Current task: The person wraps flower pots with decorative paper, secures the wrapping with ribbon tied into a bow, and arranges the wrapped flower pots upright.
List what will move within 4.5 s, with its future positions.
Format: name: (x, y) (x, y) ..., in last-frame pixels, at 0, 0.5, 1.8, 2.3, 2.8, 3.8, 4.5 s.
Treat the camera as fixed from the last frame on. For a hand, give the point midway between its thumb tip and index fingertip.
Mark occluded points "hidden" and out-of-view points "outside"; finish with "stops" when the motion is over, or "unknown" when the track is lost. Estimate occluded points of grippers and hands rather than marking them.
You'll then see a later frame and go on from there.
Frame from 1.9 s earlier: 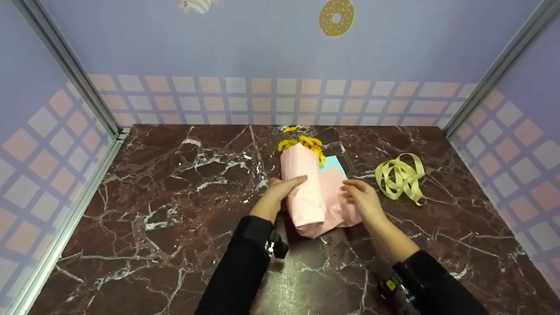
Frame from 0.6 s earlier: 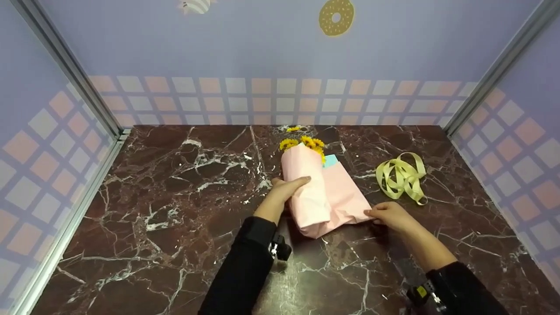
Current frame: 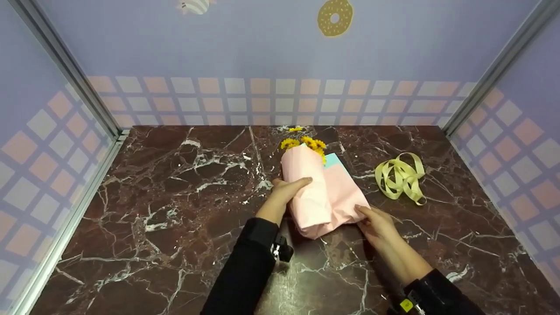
right hand: (353, 202) (350, 202) (337, 191) (315, 190) (306, 194) (301, 201) (313, 202)

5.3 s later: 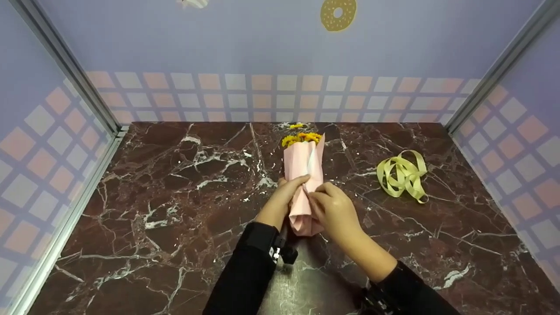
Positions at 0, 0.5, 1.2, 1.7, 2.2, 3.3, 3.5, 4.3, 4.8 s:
right hand: (306, 193) (303, 192) (315, 200) (311, 197) (306, 208) (311, 214) (313, 194) (302, 176) (311, 181)

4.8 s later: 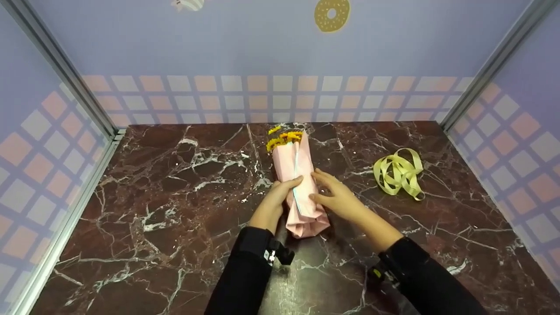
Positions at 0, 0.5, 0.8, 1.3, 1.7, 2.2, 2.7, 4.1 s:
yellow-green ribbon: (399, 173) (399, 173) (399, 173) (399, 174) (399, 174) (381, 173) (386, 171) (390, 173)
right hand: (308, 181) (345, 186) (363, 190) (373, 190) (370, 167) (364, 142) (373, 125) (356, 178)

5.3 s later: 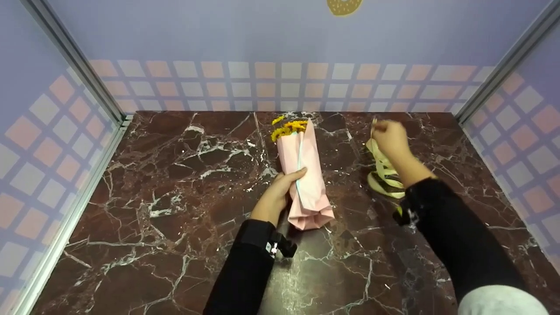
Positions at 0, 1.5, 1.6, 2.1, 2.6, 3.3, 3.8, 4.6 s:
yellow-green ribbon: (385, 173) (377, 171) (376, 170) (378, 170) (378, 170) (378, 169) (378, 169) (368, 171)
left hand: (302, 168) (302, 168) (302, 167) (303, 165) (292, 160) (288, 154) (286, 157) (259, 156)
right hand: (370, 126) (312, 164) (307, 167) (303, 168) (307, 168) (311, 172) stops

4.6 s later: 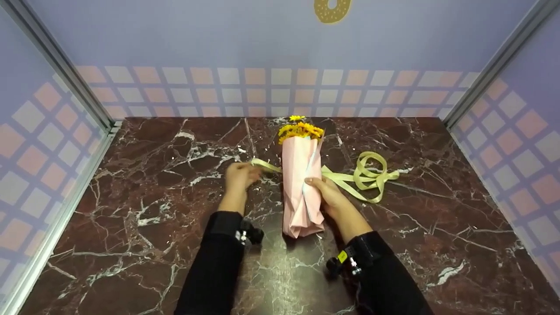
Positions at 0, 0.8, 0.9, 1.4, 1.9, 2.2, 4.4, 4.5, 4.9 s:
yellow flower pot wrapped in pink paper: (302, 179) (302, 178) (302, 178) (302, 178) (302, 178) (302, 177) hidden (296, 174) (289, 172)
yellow-green ribbon: (357, 177) (334, 182) (334, 181) (337, 181) (333, 179) (265, 157) (254, 169) (254, 170) (352, 178)
left hand: (249, 163) (180, 142) (205, 146) (272, 176) (261, 164) (244, 143) (216, 149) (219, 151) (254, 163)

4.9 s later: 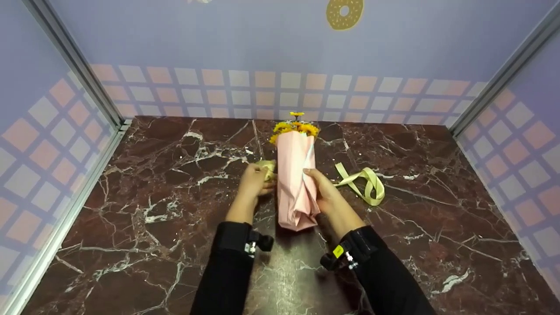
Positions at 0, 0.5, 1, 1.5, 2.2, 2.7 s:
left hand: (262, 165) (270, 167) (272, 165) (274, 163) (266, 131) unknown

